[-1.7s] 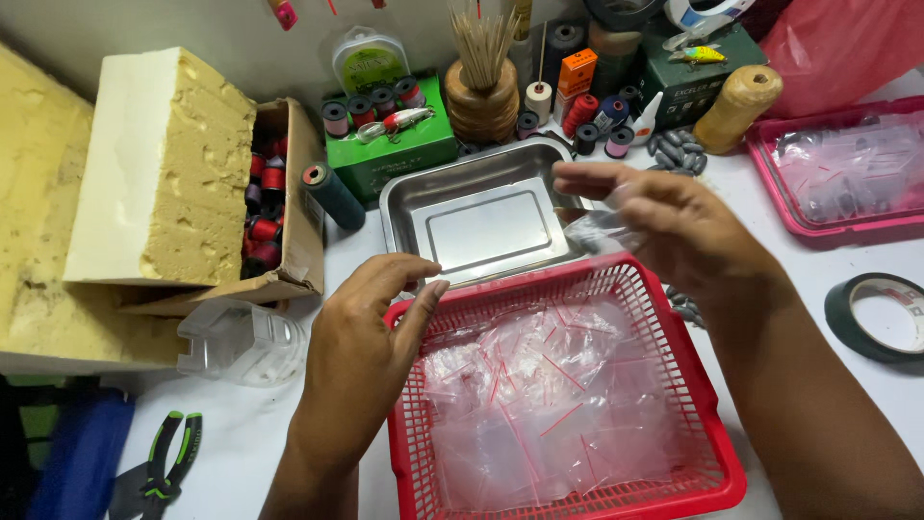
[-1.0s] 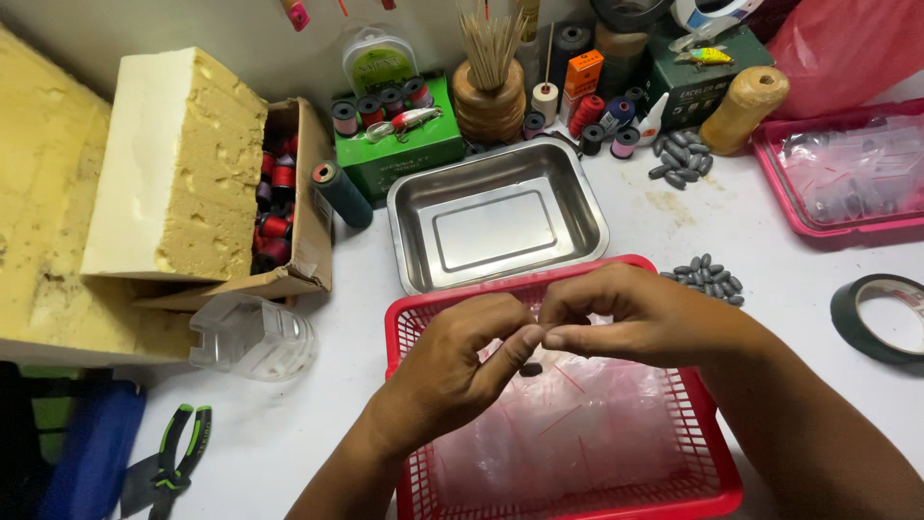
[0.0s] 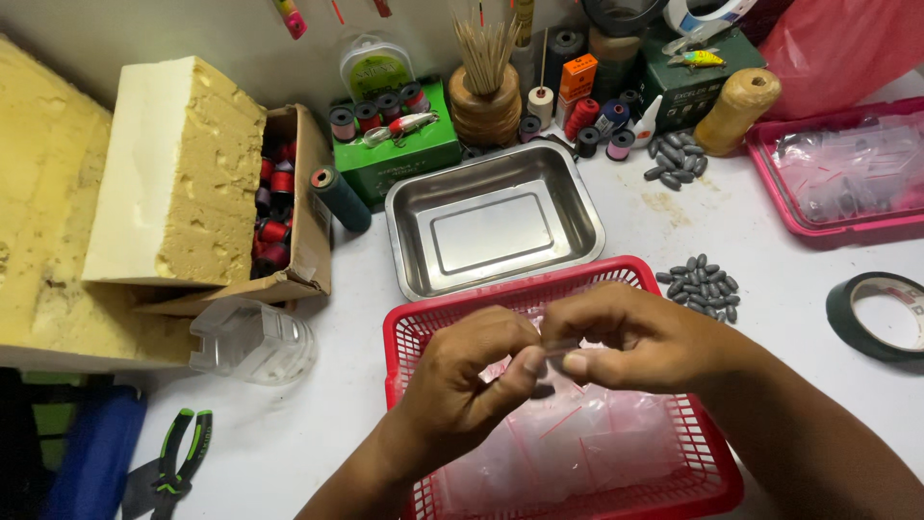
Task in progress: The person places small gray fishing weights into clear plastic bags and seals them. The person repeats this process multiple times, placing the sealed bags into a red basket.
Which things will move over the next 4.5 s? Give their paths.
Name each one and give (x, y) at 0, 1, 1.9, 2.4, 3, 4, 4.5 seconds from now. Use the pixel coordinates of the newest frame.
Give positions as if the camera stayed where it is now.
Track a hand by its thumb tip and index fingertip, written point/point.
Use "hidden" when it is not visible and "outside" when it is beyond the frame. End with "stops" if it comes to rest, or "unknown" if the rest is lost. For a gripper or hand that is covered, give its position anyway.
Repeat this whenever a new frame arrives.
small clear zip bag with a gray weight inside: (549, 373) (551, 367) (542, 357) (538, 348) (536, 349) (517, 300) (511, 303)
left hand: (543, 354)/(546, 379) (553, 364)/(545, 373) (542, 352)/(538, 369) (542, 339)/(535, 359) (526, 340)/(527, 357) (538, 317)/(521, 271) (517, 297)/(517, 294)
right hand: (564, 364)/(564, 378) (553, 356)/(567, 372) (546, 349)/(570, 363) (539, 334)/(561, 352) (544, 335)/(554, 358) (524, 295)/(507, 294) (519, 298)/(508, 297)

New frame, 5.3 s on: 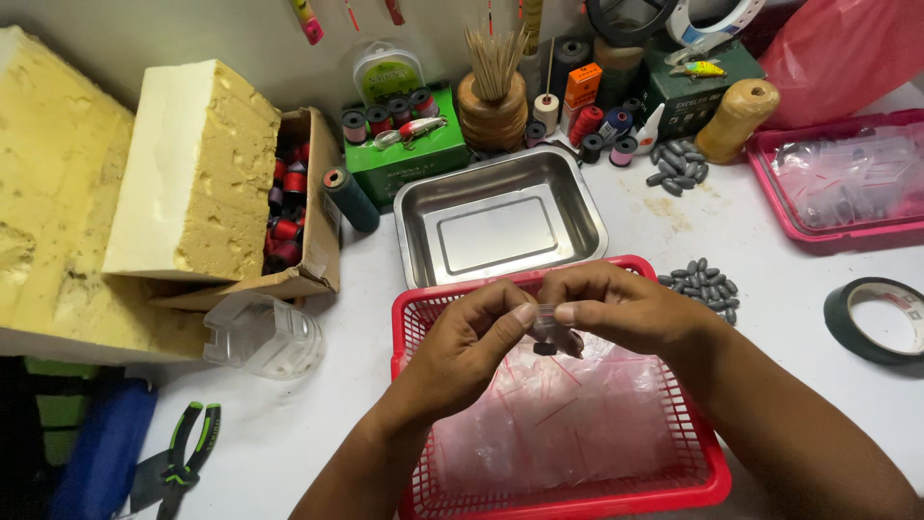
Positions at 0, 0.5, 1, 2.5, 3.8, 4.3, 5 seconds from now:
small clear zip bag with a gray weight inside: (546, 331) (546, 334) (552, 335) (551, 346) (482, 213) (434, 209) (433, 211)
left hand: (541, 310)/(548, 337) (545, 318)/(550, 343) (553, 323)/(557, 349) (540, 334)/(538, 359) (438, 280)/(405, 254) (440, 271)/(417, 274) (440, 269)/(415, 273)
right hand: (552, 314)/(549, 334) (552, 315)/(552, 333) (557, 320)/(559, 339) (553, 327)/(557, 352) (493, 214)/(480, 206) (433, 202)/(427, 201) (437, 184)/(428, 186)

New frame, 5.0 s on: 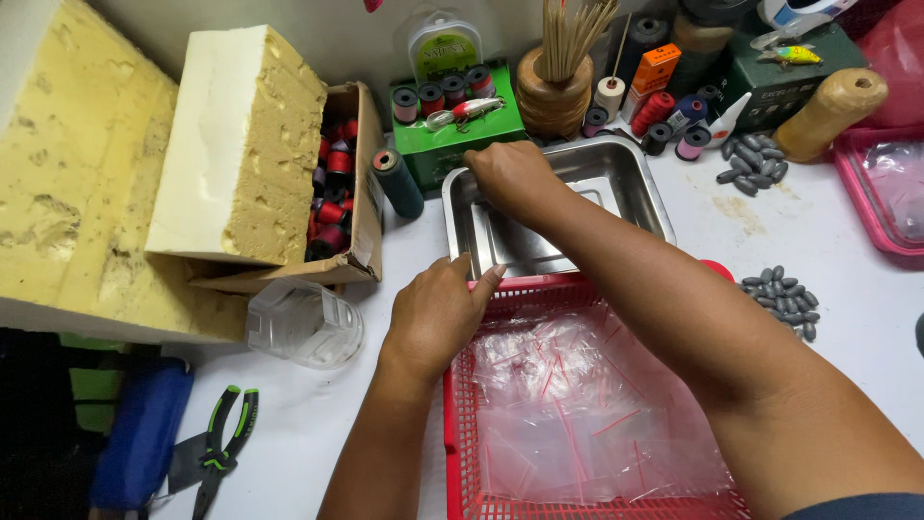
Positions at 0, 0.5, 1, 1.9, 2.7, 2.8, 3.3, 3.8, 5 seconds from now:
small clear zip bag with a gray weight inside: (479, 198) (480, 198) (487, 196) (506, 204) stops
small empty clear zip bag: hidden hidden hidden hidden hidden (509, 329) (532, 301) (587, 316) (605, 269)
left hand: (502, 264)/(467, 265) (501, 264)/(466, 265) (501, 265)/(468, 265) (493, 283)/(467, 249) (475, 357)/(497, 360) (485, 354)/(495, 351) (550, 310)/(537, 290) (615, 325)/(606, 266) (598, 265)/(591, 266)
right hand: (486, 170)/(477, 171) (489, 164)/(477, 169) (496, 177)/(478, 157) (833, 228)/(826, 236) outside/(894, 284) outside/(891, 281) (764, 336)/(781, 332) (616, 326)/(616, 315) (606, 277)/(600, 266)

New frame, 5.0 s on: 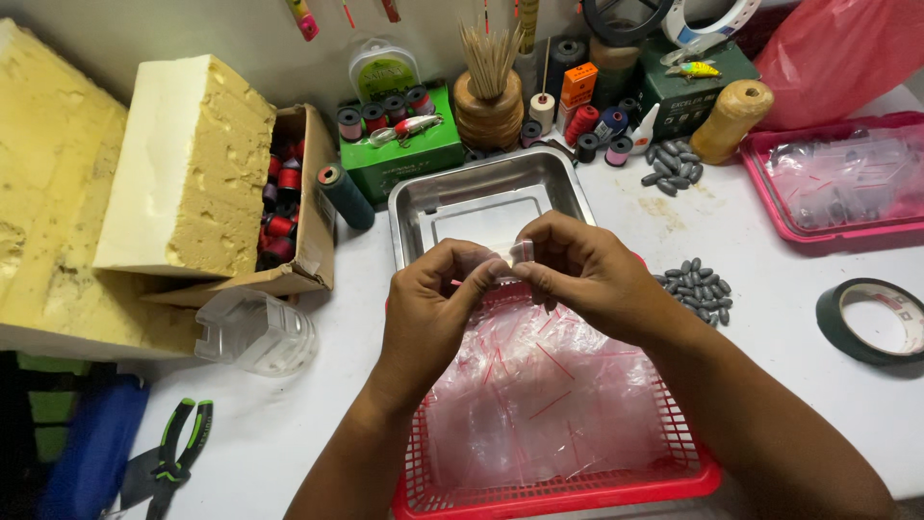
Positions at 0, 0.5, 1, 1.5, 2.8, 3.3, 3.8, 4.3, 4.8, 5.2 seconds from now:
small empty clear zip bag: (513, 263) (503, 265) (510, 268) (510, 272) (510, 255) (498, 280) (500, 272) (500, 272) (501, 274) (512, 269)
left hand: (499, 259)/(497, 261) (502, 264)/(491, 256) (502, 263)/(494, 260) (506, 267)/(502, 280) (509, 269)/(501, 273) (517, 304)/(503, 223) (514, 287)/(506, 247) (507, 278)/(502, 246) (508, 294)/(499, 235) (530, 304)/(523, 245)
right hand: (516, 271)/(513, 261) (518, 264)/(516, 271) (517, 268)/(518, 284) (515, 264)/(519, 290) (524, 249)/(520, 256) (512, 274)/(510, 276) (510, 276)/(506, 260) (520, 268)/(511, 261) (530, 263)/(507, 277) (517, 275)/(523, 316)

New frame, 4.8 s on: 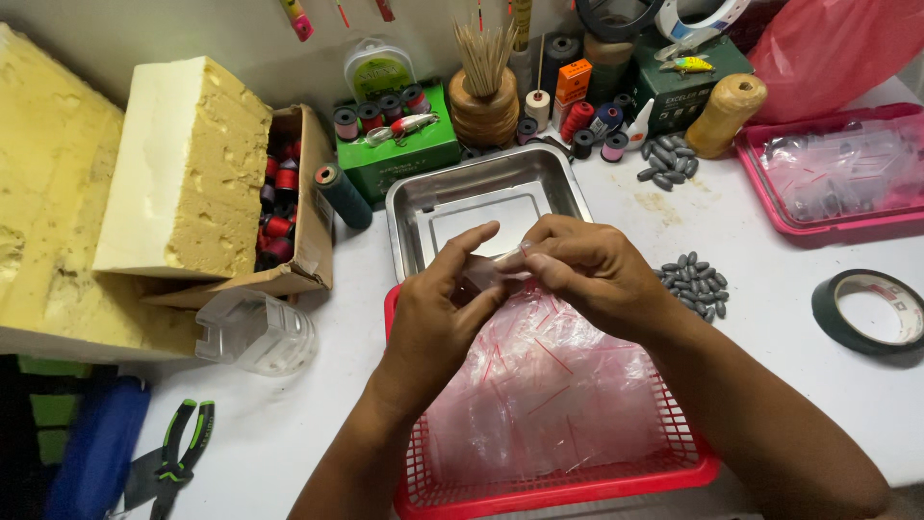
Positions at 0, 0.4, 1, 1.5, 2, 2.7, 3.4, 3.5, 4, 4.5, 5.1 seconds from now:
gray oval fishing weight: hidden hidden hidden hidden hidden hidden hidden hidden hidden (678, 247) (743, 106)
left hand: (505, 289)/(496, 230) (527, 298)/(519, 240) (487, 259)/(492, 262) (481, 251)/(484, 270) (521, 295)/(517, 230) (529, 292)/(502, 250) stops
right hand: (527, 258)/(504, 272) (514, 269)/(520, 310) (525, 259)/(504, 292) (517, 278)/(491, 294) (503, 293)/(480, 291) (586, 275)/(544, 241) (712, 217)/(701, 213) (687, 220)/(684, 222) (650, 278)/(657, 271) (676, 252)/(679, 243) (736, 106)/(755, 107)

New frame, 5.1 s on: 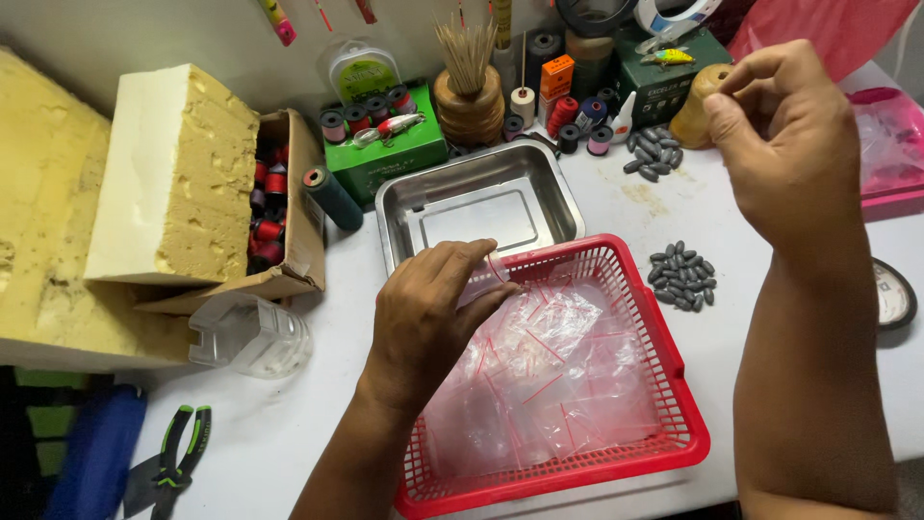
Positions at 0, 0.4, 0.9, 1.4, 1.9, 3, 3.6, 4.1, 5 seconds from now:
gray oval fishing weight: (718, 94) (711, 91) (726, 123) (614, 183) (572, 201) (545, 242) (583, 226) (625, 207) (675, 209)
right hand: (711, 95)/(728, 94) (703, 95)/(712, 75) (736, 112)/(744, 107) (620, 200)/(620, 175) (584, 215)/(575, 193) (556, 247)/(541, 234) (599, 241)/(584, 214) (643, 223)/(633, 191) (689, 224)/(690, 189)

